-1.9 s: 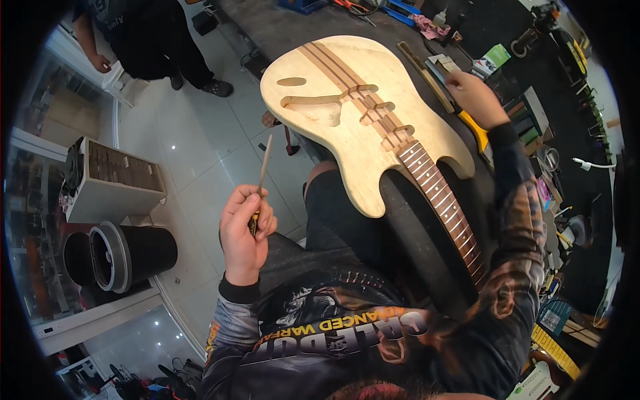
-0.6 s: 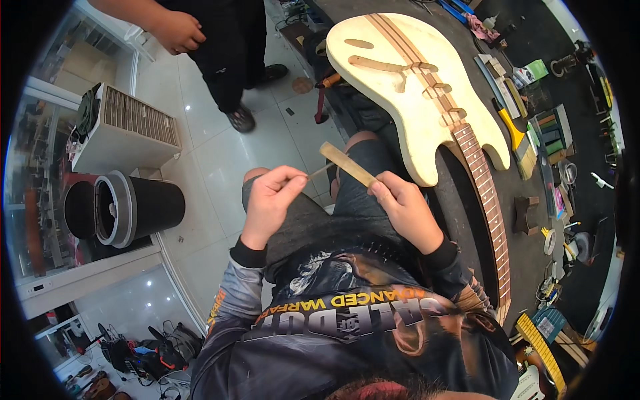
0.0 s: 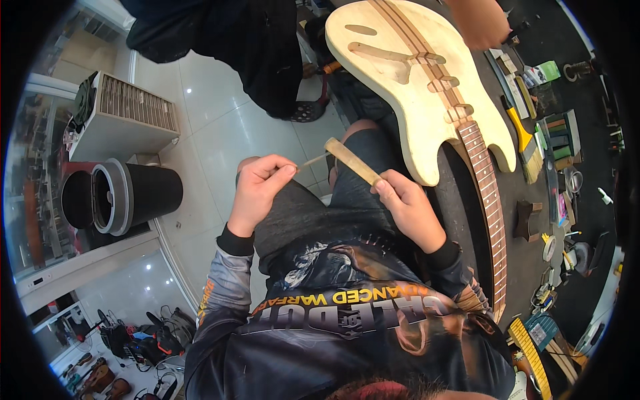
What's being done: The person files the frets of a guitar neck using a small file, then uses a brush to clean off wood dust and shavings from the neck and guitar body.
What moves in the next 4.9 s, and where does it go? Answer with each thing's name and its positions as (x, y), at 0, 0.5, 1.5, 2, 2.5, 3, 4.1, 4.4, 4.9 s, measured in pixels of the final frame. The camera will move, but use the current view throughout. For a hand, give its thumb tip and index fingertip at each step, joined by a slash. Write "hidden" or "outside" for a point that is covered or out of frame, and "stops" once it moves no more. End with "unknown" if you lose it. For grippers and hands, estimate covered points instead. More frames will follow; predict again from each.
small metal file with black and yellow handle: (299, 167) (305, 167) (336, 170) (316, 176) (302, 167) (304, 161) (307, 153) (335, 163) (309, 158)
wooden-handled wire brush: (364, 171) (365, 170) (354, 174) (359, 169) (359, 168) (356, 172) (359, 171) (362, 168) (377, 164)
left hand: (295, 168)/(298, 171) (298, 166)/(300, 170) (327, 174)/(328, 176) (311, 172)/(312, 175) (295, 165)/(297, 169) (291, 164)/(296, 166) (292, 149)/(303, 152) (319, 163)/(328, 169) (301, 159)/(309, 165)

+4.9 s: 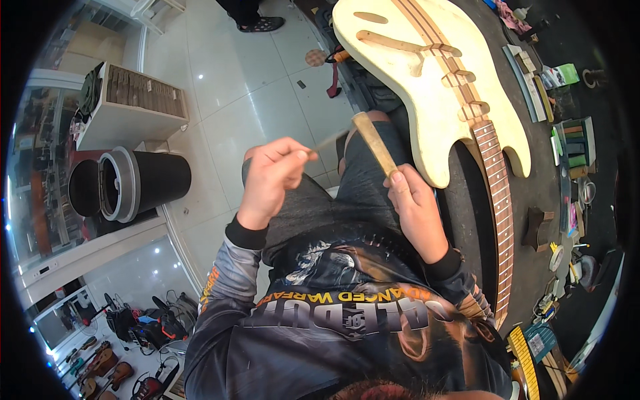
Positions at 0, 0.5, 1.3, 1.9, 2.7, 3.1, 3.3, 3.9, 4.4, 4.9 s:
small metal file with black and yellow handle: (314, 151) (286, 134) (324, 155) (346, 174) (346, 169) (348, 163) (294, 119) (317, 150) (259, 111) (306, 100)
wooden-handled wire brush: (385, 160) (385, 160) (374, 165) (363, 168) (365, 166) (362, 168) (371, 168) (376, 152) (532, 131) (539, 134)
left hand: (305, 152)/(314, 158) (278, 140)/(280, 133) (310, 156)/(305, 153) (337, 178)/(331, 175) (331, 164)/(326, 163) (331, 166)/(330, 164) (290, 131)/(287, 135) (299, 144)/(299, 143) (254, 116)/(266, 126) (303, 106)/(317, 111)
right hand: (392, 170)/(385, 187) (395, 172)/(385, 191) (388, 177)/(386, 188) (377, 180)/(378, 191) (378, 177)/(380, 185) (372, 179)/(375, 186) (379, 179)/(381, 185) (386, 165)/(383, 166) (537, 143)/(535, 139) (497, 183)/(510, 161)

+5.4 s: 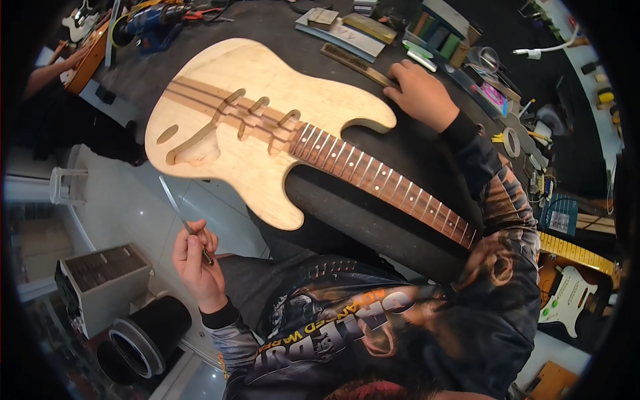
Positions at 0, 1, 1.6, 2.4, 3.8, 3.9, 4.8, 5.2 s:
small metal file with black and yellow handle: (187, 225) (277, 185) (355, 186) (350, 191) (345, 202) (353, 184) (343, 209) (338, 215)
wooden-handled wire brush: (368, 72) (383, 85) stops
left hand: (189, 234)/(199, 218) (280, 209)/(266, 176) (341, 211)/(348, 181) (332, 222)/(345, 189) (326, 232)/(341, 203) (333, 220)/(349, 189) (327, 237)/(339, 208) (325, 243)/(335, 210)
right hand: (387, 87)/(393, 75) (370, 206)/(370, 167) (376, 194)/(375, 167) (373, 206)/(359, 175) stops

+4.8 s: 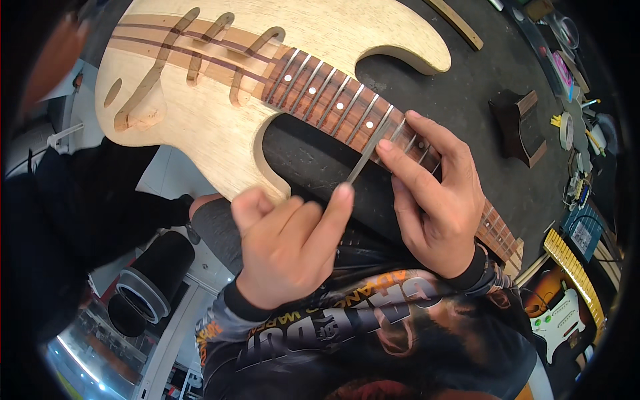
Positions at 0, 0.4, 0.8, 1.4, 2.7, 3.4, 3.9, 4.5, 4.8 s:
small metal file with black and yellow handle: (351, 179) (343, 188) (333, 205) (359, 166) (344, 186) (343, 190) (360, 156) (336, 195) (346, 186)
left hand: (324, 213)/(345, 180) (320, 223)/(338, 183) (311, 238)/(330, 204) (329, 210)/(349, 174) (313, 226)/(332, 195) (318, 226)/(336, 191) (331, 210)/(350, 168) (318, 221)/(341, 187) (329, 215)/(350, 175)

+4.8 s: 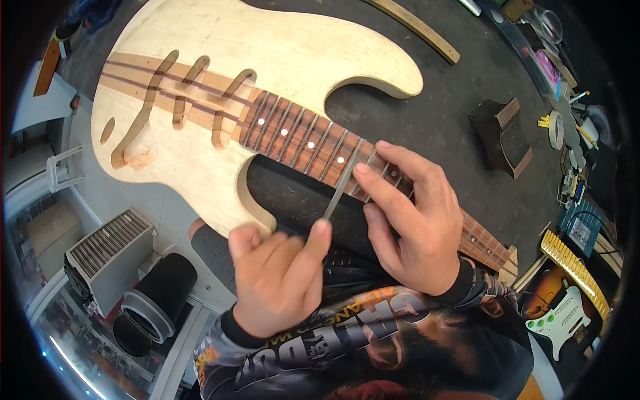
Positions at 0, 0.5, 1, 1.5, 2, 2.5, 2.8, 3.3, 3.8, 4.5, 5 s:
small metal file with black and yellow handle: (328, 214) (345, 171) (329, 210) (339, 181) (338, 196) (333, 195) (320, 219) (351, 164) (324, 217) (342, 190) (326, 210)
left hand: (315, 242)/(330, 205) (325, 224)/(339, 184) (314, 243)/(329, 207) (318, 231)/(334, 192) (319, 234)/(336, 198) (318, 238)/(334, 198) (311, 248)/(325, 214) (331, 217)/(346, 179) (309, 251)/(322, 219) (321, 235)/(336, 195) (312, 248)/(323, 211)

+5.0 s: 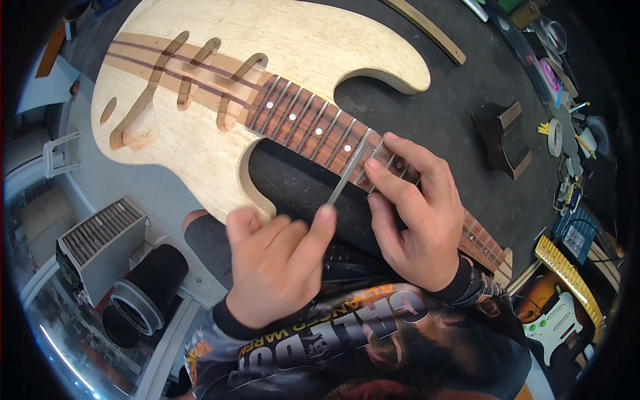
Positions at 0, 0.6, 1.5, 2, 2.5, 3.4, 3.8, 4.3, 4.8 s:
small metal file with black and yellow handle: (333, 199) (328, 210) (359, 160) (345, 189) (344, 185) (333, 199) (314, 236) (358, 167) (325, 219)
left hand: (316, 238)/(331, 199) (309, 239)/(330, 204) (326, 215)/(350, 166) (317, 233)/(338, 187) (310, 242)/(332, 192) (308, 245)/(328, 201) (289, 269)/(308, 236) (321, 227)/(346, 178) (303, 254)/(321, 214)

